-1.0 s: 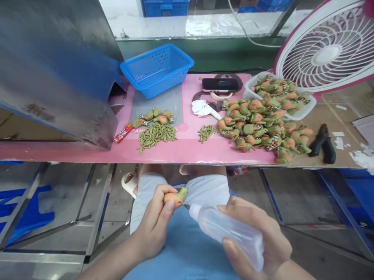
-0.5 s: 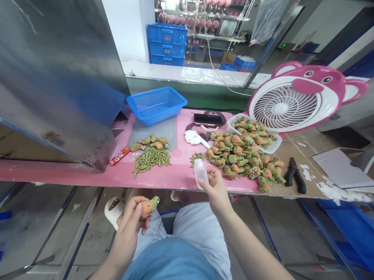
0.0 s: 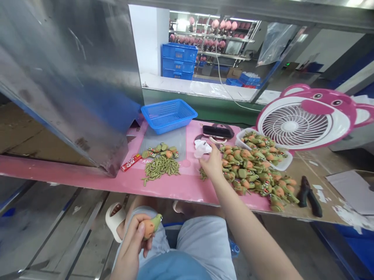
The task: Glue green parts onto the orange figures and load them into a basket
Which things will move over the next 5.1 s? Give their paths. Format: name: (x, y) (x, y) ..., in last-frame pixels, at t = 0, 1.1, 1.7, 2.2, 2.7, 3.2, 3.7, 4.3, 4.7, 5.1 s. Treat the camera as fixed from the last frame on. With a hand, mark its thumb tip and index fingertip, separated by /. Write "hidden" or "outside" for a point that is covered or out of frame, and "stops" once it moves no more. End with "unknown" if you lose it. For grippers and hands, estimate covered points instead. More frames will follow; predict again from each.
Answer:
orange and green toy figure: (150, 226) (170, 240) (179, 247) (180, 249) (181, 246) (188, 253) (191, 261) (190, 263) (188, 261) (188, 258)
small curved green part: hidden (186, 236) (188, 261) (188, 262) (188, 253) (191, 239) (194, 248) (198, 261) (202, 271) (200, 278)
left hand: (146, 219)/(149, 222) (162, 233)/(170, 236) (173, 253)/(183, 241) (178, 261)/(185, 243) (176, 246)/(184, 242) (186, 241)/(187, 262) (192, 240)/(187, 274) (194, 243)/(188, 279) (197, 275)/(188, 269) (195, 276)/(192, 256)
right hand: (199, 160)/(206, 148) (187, 241)/(188, 237) (189, 269)/(194, 267) (189, 267)/(196, 269) (205, 257)/(205, 249) (190, 224)/(194, 261) (194, 235)/(206, 254) unknown

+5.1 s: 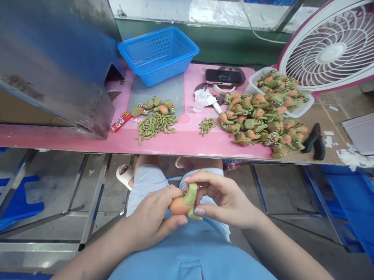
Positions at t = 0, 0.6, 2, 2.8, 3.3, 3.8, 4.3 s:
orange and green toy figure: (183, 202) (184, 200) (184, 201) (182, 201) (183, 200) (182, 196) (185, 181)
small curved green part: (195, 216) (195, 212) (192, 214) (190, 213) (192, 213) (191, 189) (191, 169)
left hand: (189, 216)/(188, 199) (188, 210)/(189, 194) (193, 225)/(182, 206) (192, 218)/(184, 201) (193, 217)/(185, 200) (183, 195)/(180, 202) (153, 180)/(153, 190)
right hand: (194, 211)/(184, 181) (192, 205)/(185, 178) (190, 203)/(183, 188) (189, 207)/(183, 186) (190, 207)/(185, 187) (190, 201)/(187, 192) (196, 179)/(191, 181)

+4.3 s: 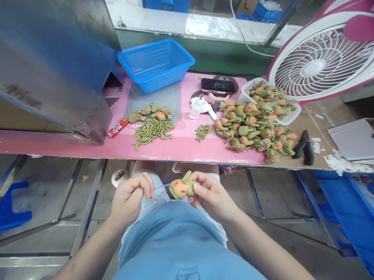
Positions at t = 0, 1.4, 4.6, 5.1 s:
orange and green toy figure: (182, 188) (162, 193) (169, 197) (169, 197)
small curved green part: (187, 176) (168, 181) (179, 189) (180, 188)
left hand: (149, 187)/(149, 197) (156, 189)/(162, 183) (163, 201)/(173, 185) (164, 200)/(174, 185)
right hand: (192, 186)/(187, 188) (189, 113)/(195, 110) unknown

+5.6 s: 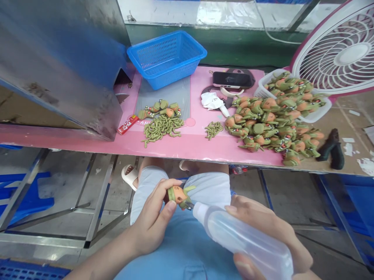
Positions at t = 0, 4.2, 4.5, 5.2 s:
orange and green toy figure: (178, 196) hidden (190, 191) (189, 194)
small curved green part: hidden (210, 136) (204, 179) (193, 183)

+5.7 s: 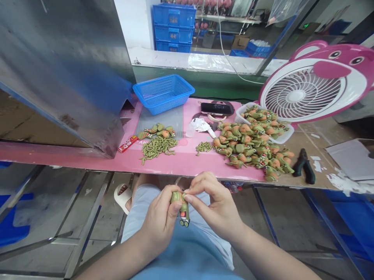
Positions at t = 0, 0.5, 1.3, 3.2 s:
orange and green toy figure: (181, 207) (181, 208) (177, 190) hidden
small curved green part: (184, 196) (184, 196) (179, 187) hidden
left hand: (180, 197)/(183, 197) (178, 198)/(183, 197) (167, 191)/(174, 176) unknown
right hand: (185, 193)/(188, 198) (187, 194)/(189, 201) (186, 201)/(196, 180) (223, 141)/(224, 134)

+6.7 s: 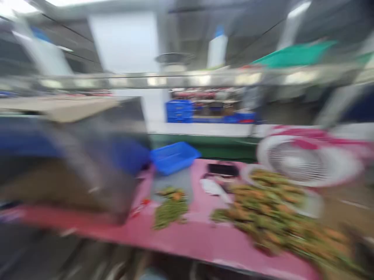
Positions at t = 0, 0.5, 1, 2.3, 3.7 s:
translucent glue bottle: hidden hidden outside outside (202, 192)
orange and green toy figure: hidden hidden outside outside (151, 278)

